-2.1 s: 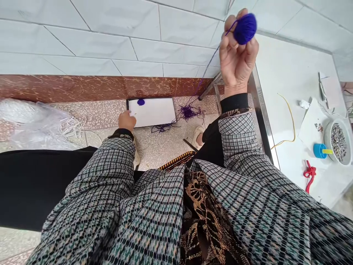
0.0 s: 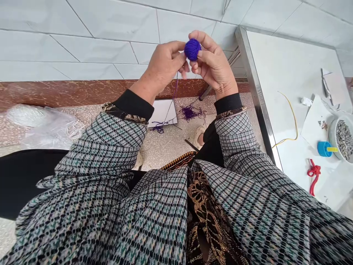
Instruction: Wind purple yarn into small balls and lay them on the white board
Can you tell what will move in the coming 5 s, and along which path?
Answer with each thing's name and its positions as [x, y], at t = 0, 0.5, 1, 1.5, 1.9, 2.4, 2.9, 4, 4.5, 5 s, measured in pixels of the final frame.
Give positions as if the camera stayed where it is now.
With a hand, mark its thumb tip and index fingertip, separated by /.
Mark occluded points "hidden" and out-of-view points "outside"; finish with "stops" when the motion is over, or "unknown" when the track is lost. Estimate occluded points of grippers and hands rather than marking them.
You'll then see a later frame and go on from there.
purple yarn ball: [192, 49] [184, 43] [177, 61] [171, 68] [190, 58] [175, 74] [175, 101] [241, 16] [331, 19] [250, 33]
loose tangled purple yarn strand: [160, 127] [160, 127] [157, 126] [158, 127] [158, 123] [162, 120] [168, 114] [167, 101] [167, 116] [168, 126]
left hand: [185, 52]/[191, 56] [166, 71]/[170, 62] [172, 88]/[166, 95] [173, 91]/[163, 97] [173, 87]/[160, 93] [171, 91]/[161, 94] [168, 94]/[162, 97] [164, 104]/[163, 111] unknown
right hand: [191, 47]/[186, 25] [178, 34]/[183, 37] [171, 69]/[178, 61] [162, 76]/[172, 65] [179, 67]/[183, 55] [172, 80]/[173, 68] [172, 105]/[173, 95] [235, 27]/[240, 24] [320, 31]/[324, 21] [246, 37]/[251, 19]

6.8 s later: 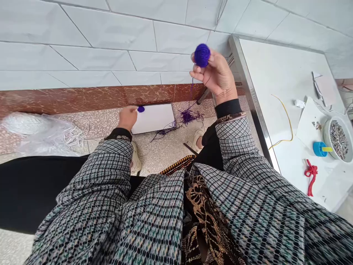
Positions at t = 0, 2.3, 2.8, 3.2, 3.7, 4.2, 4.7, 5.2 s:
purple yarn ball: [202, 55] [222, 43] [198, 54] [195, 60] [189, 77] [191, 64] [184, 71] [182, 80]
left hand: [139, 111]/[139, 110] [138, 128]/[128, 130] [182, 82]/[179, 69] [189, 69]/[188, 69] [181, 63]/[174, 74] [173, 90]/[171, 89] [187, 68]/[180, 81] [171, 76]/[172, 79]
right hand: [200, 48]/[200, 50] [218, 45]/[222, 40] [189, 52]/[193, 48] [185, 51]/[189, 55] [183, 76]/[185, 74] [181, 59]/[189, 57] [179, 68]/[183, 66] [179, 81]/[181, 77]

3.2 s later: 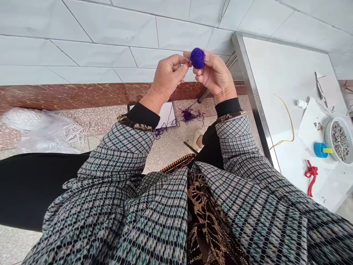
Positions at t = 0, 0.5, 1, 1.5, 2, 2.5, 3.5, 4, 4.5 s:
purple yarn ball: [197, 58] [191, 75] [193, 62] [186, 69] [184, 78] [184, 69] [174, 81] [185, 95] [200, 75]
loose tangled purple yarn strand: [161, 131] [160, 131] [160, 132] [163, 130] [164, 129] [161, 131] [157, 129] [152, 131] hidden
left hand: [191, 67]/[190, 67] [183, 61]/[176, 72] [175, 89]/[173, 87] [189, 66]/[181, 79] [172, 74]/[173, 77] [172, 89]/[172, 84] [145, 68]/[139, 77] [107, 67]/[105, 74] unknown
right hand: [187, 48]/[191, 53] [185, 75]/[187, 72] [184, 57]/[191, 55] [181, 66]/[185, 64] [181, 79]/[183, 75] [176, 64]/[184, 65] [170, 80]/[171, 78] [180, 94]/[180, 90] [191, 66]/[192, 69]

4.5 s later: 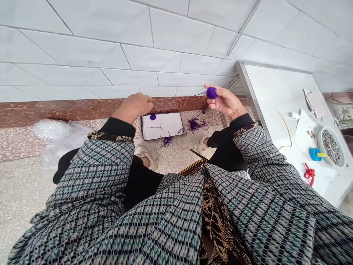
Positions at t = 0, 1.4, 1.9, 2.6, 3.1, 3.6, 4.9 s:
purple yarn ball: [211, 93] [304, 66] [272, 56] [192, 96] [239, 81] [263, 58] [190, 107]
loose tangled purple yarn strand: hidden hidden [162, 126] [168, 123] [165, 125] [164, 121] [173, 123]
right hand: [205, 87]/[204, 88] [283, 81]/[273, 82] [265, 60]/[271, 56] [188, 95]/[188, 92] [241, 80]/[237, 73] [259, 61]/[264, 56] [186, 110]/[185, 103]

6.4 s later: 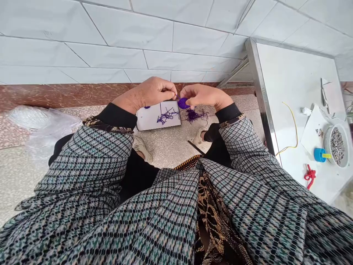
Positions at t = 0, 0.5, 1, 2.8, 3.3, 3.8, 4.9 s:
purple yarn ball: [183, 103] [184, 88] [191, 67] hidden hidden [213, 74] [202, 70]
loose tangled purple yarn strand: [166, 116] [169, 114] [170, 112] hidden [160, 120] [177, 126] [173, 123]
left hand: [173, 97]/[175, 101] [176, 99]/[177, 104] [178, 102]/[178, 107] unknown
right hand: [182, 104]/[183, 95] [183, 89]/[186, 83] [188, 69]/[190, 67] unknown

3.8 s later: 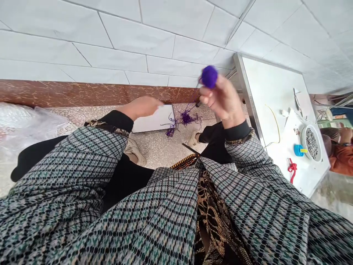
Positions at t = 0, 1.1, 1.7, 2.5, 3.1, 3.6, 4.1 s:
purple yarn ball: [209, 77] [197, 76] [191, 100] [209, 115] [241, 106] [196, 98] [170, 69]
loose tangled purple yarn strand: [172, 128] [170, 122] [172, 117] [173, 116] [170, 117] [181, 120] [180, 120]
left hand: [164, 109]/[166, 112] [185, 109]/[182, 113] [186, 107]/[185, 112] [186, 105]/[188, 109] [182, 108]/[182, 113] [190, 107]/[203, 94] [173, 56]/[177, 74]
right hand: [208, 74]/[204, 78] [192, 79]/[194, 78] [185, 104]/[189, 98] [207, 119]/[202, 112] [242, 109]/[232, 103] [190, 92]/[194, 97] [185, 94]/[191, 105]

